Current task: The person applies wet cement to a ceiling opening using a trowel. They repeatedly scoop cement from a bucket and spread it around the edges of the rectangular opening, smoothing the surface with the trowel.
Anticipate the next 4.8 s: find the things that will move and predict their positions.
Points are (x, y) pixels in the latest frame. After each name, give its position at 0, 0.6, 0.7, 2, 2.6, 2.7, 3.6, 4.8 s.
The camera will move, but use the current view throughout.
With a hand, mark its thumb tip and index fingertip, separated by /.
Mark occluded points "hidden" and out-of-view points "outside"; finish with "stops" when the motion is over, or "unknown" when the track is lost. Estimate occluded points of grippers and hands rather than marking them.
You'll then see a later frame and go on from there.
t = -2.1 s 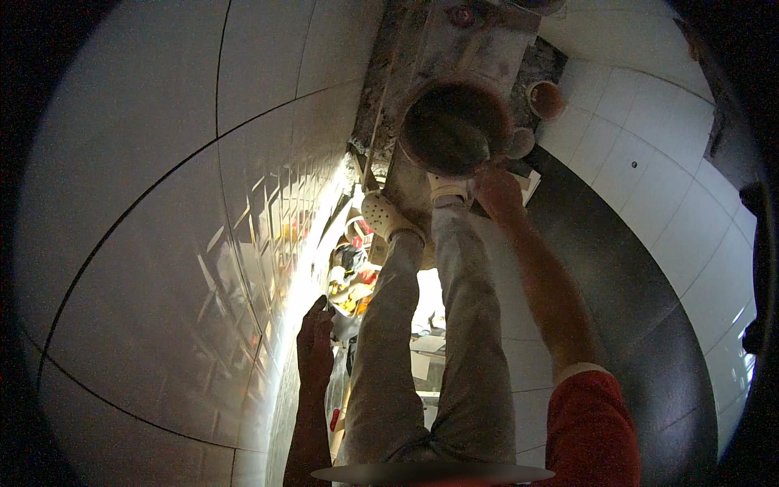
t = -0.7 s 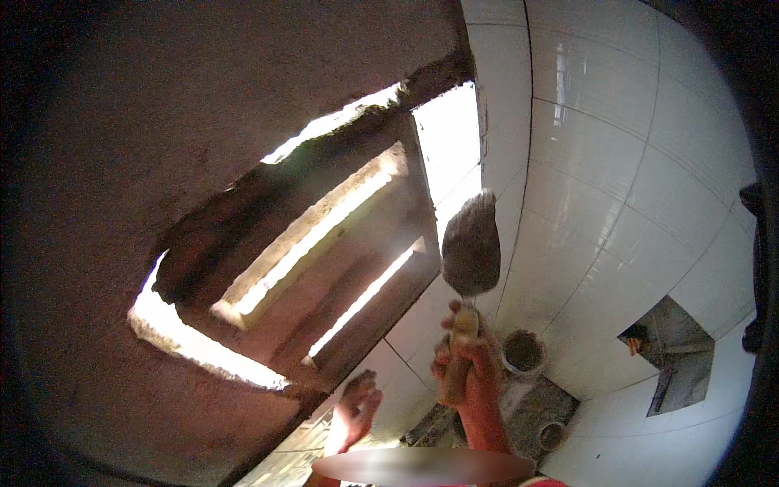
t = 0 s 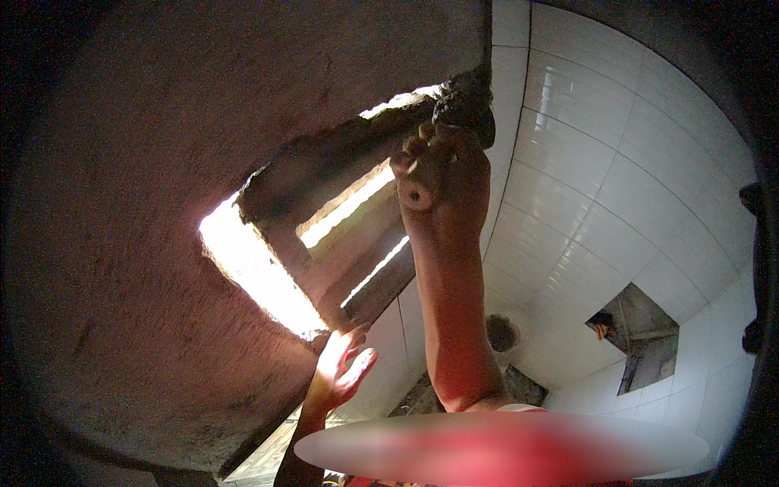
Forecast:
masonry trowel with wooden handle: (463, 112) (510, 112) (502, 109) (429, 91) (571, 140) (546, 148) (470, 148) (419, 81)
left hand: (373, 356)/(364, 330) (359, 380)/(353, 350) (358, 381)/(351, 350) (362, 386)/(354, 358) (356, 390)/(346, 362) (358, 390)/(348, 360) (356, 370)/(342, 346) (293, 255)/(237, 260)
right hand: (451, 131)/(442, 127) (387, 62)/(397, 61) (375, 59)/(387, 57) (306, 106)/(351, 83) (440, 163)/(471, 145) (383, 165)/(407, 148) (500, 193)/(502, 187) (468, 78)/(465, 69)

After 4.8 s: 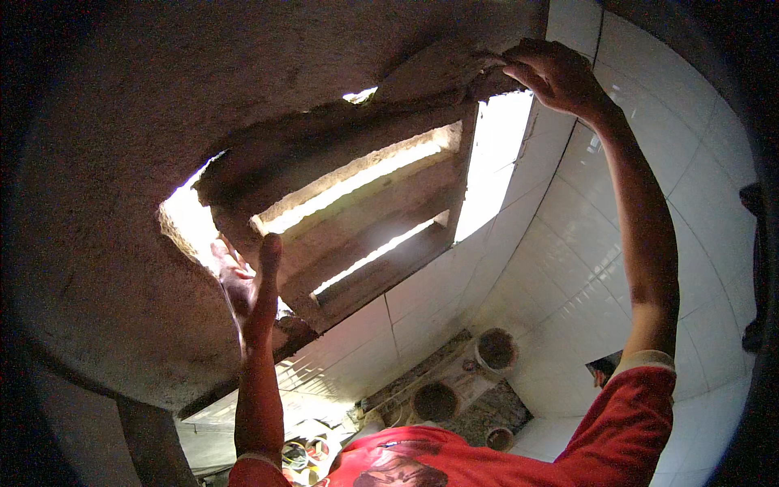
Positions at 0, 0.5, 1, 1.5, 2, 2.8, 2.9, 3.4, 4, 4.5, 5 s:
masonry trowel with wooden handle: (450, 66) (488, 42) (510, 75) (514, 62) (507, 37) (507, 61) (500, 72) (498, 74) (518, 53) (508, 61) (522, 71)
left hand: (270, 235)/(225, 226) (280, 213)/(255, 201) (275, 228)/(264, 220) (255, 237)/(258, 240) (256, 236)/(257, 244) (254, 237)/(252, 257) (256, 237)/(253, 258) (255, 238)/(251, 261) (256, 241)/(255, 257) (257, 237)/(252, 262) (252, 241)/(255, 245)
right hand: (508, 71)/(509, 62) (542, 48)/(545, 43) (552, 88)/(556, 88) (546, 66)/(548, 61) (544, 52)/(544, 50) (549, 70)/(548, 66) (545, 78)/(543, 74) (539, 84)/(542, 79) (553, 51)/(555, 45) (545, 63)/(548, 62) (562, 78)/(566, 76)

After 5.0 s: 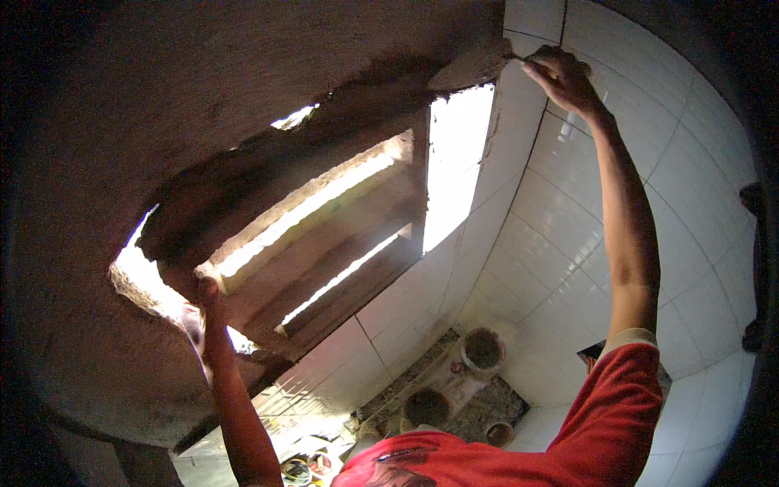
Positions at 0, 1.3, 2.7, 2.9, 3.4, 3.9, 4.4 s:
masonry trowel with wooden handle: (480, 65) (482, 33) (446, 73) (431, 79) (415, 71) (462, 40) (422, 36)
left hand: (209, 283)/(215, 284) (211, 280)/(215, 303) (214, 279)/(219, 301) (212, 277)/(222, 289) (201, 252)/(212, 256) (197, 252)/(211, 249) (197, 280)/(217, 274)
right hand: (524, 67)/(528, 65) (533, 34)/(540, 33) (491, 74)/(492, 67) (475, 78)/(477, 72) (469, 64)/(470, 57) (504, 43)/(510, 43) (472, 39)/(473, 32)

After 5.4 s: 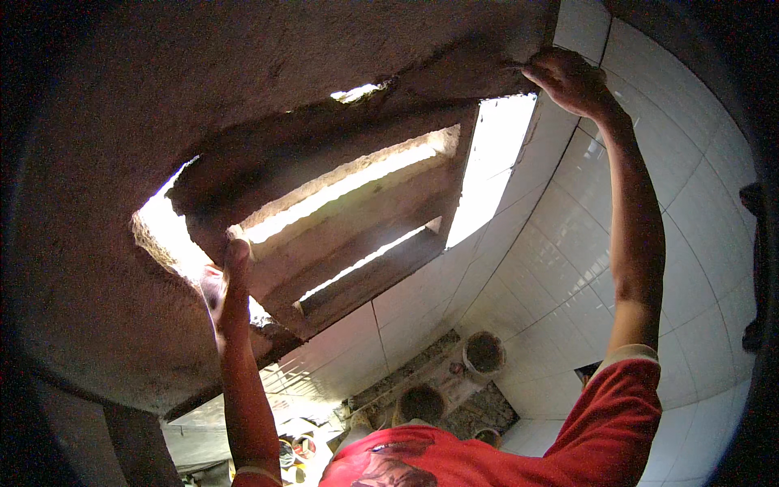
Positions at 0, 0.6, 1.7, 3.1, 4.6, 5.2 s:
masonry trowel with wooden handle: (480, 69) (497, 58) (513, 58) (493, 71) (527, 56) (527, 60)
left hand: (214, 222)/(233, 205) (219, 254)/(234, 223) (239, 216)/(232, 195) (245, 208)/(241, 227) (219, 246)/(231, 256) (233, 247)/(231, 277)
right hand: (523, 70)/(528, 68) (550, 61)/(557, 58) (561, 71)/(568, 69) (540, 71)/(542, 66) (570, 63)/(575, 60) (565, 63)/(571, 60)

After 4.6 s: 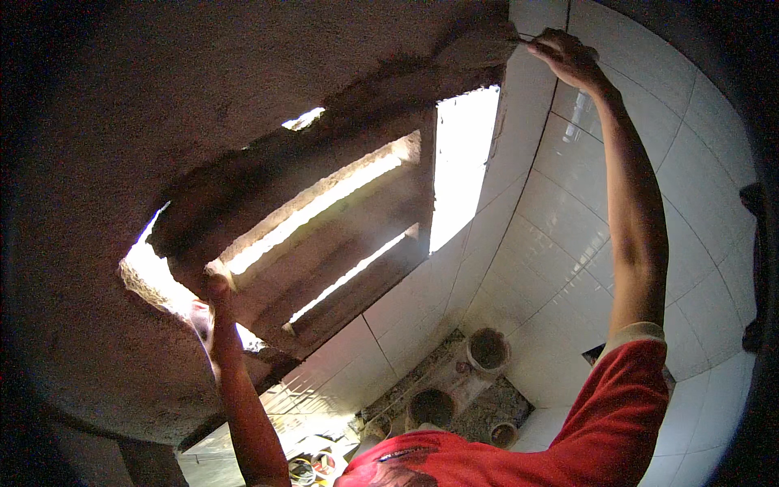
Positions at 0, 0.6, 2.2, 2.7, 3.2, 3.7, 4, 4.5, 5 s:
masonry trowel with wooden handle: (487, 47) (487, 52) (501, 25) (503, 38) (555, 78) (520, 90) (521, 86) (530, 87) (524, 66)
left hand: (206, 279)/(219, 287) (218, 279)/(221, 308) (218, 278)/(223, 305) (219, 273)/(223, 298) (222, 276)/(225, 301) (228, 276)/(230, 276) (230, 275)/(230, 283) (227, 272)/(227, 303) (230, 274)/(227, 293)
right hand: (530, 48)/(536, 44) (526, 48)/(532, 45) (553, 18)/(553, 16) (545, 36)/(558, 37) (578, 102)/(595, 114) (547, 113)/(565, 122) (547, 110)/(564, 119) (561, 106)/(577, 111) (556, 81)/(572, 83)

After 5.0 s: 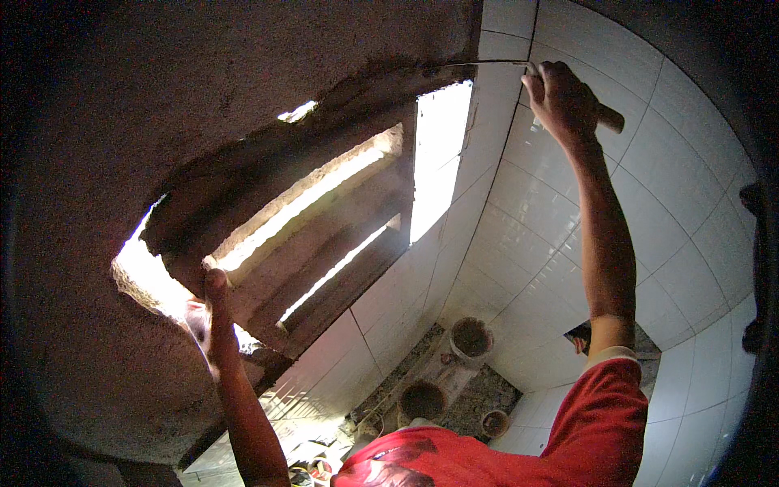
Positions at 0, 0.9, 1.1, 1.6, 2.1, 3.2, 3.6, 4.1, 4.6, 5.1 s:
masonry trowel with wooden handle: (497, 62) (518, 232) (517, 256) (473, 423) (470, 435) (490, 391) (478, 378) (446, 366) (484, 425) (480, 448)
left hand: (218, 278)/(216, 299) (266, 396)/(244, 370) (327, 408)/(330, 399) (334, 423)/(335, 423) (337, 415)/(332, 425) (372, 453)/(372, 452) outside outside (321, 463)/(324, 465) (344, 430)/(343, 431)

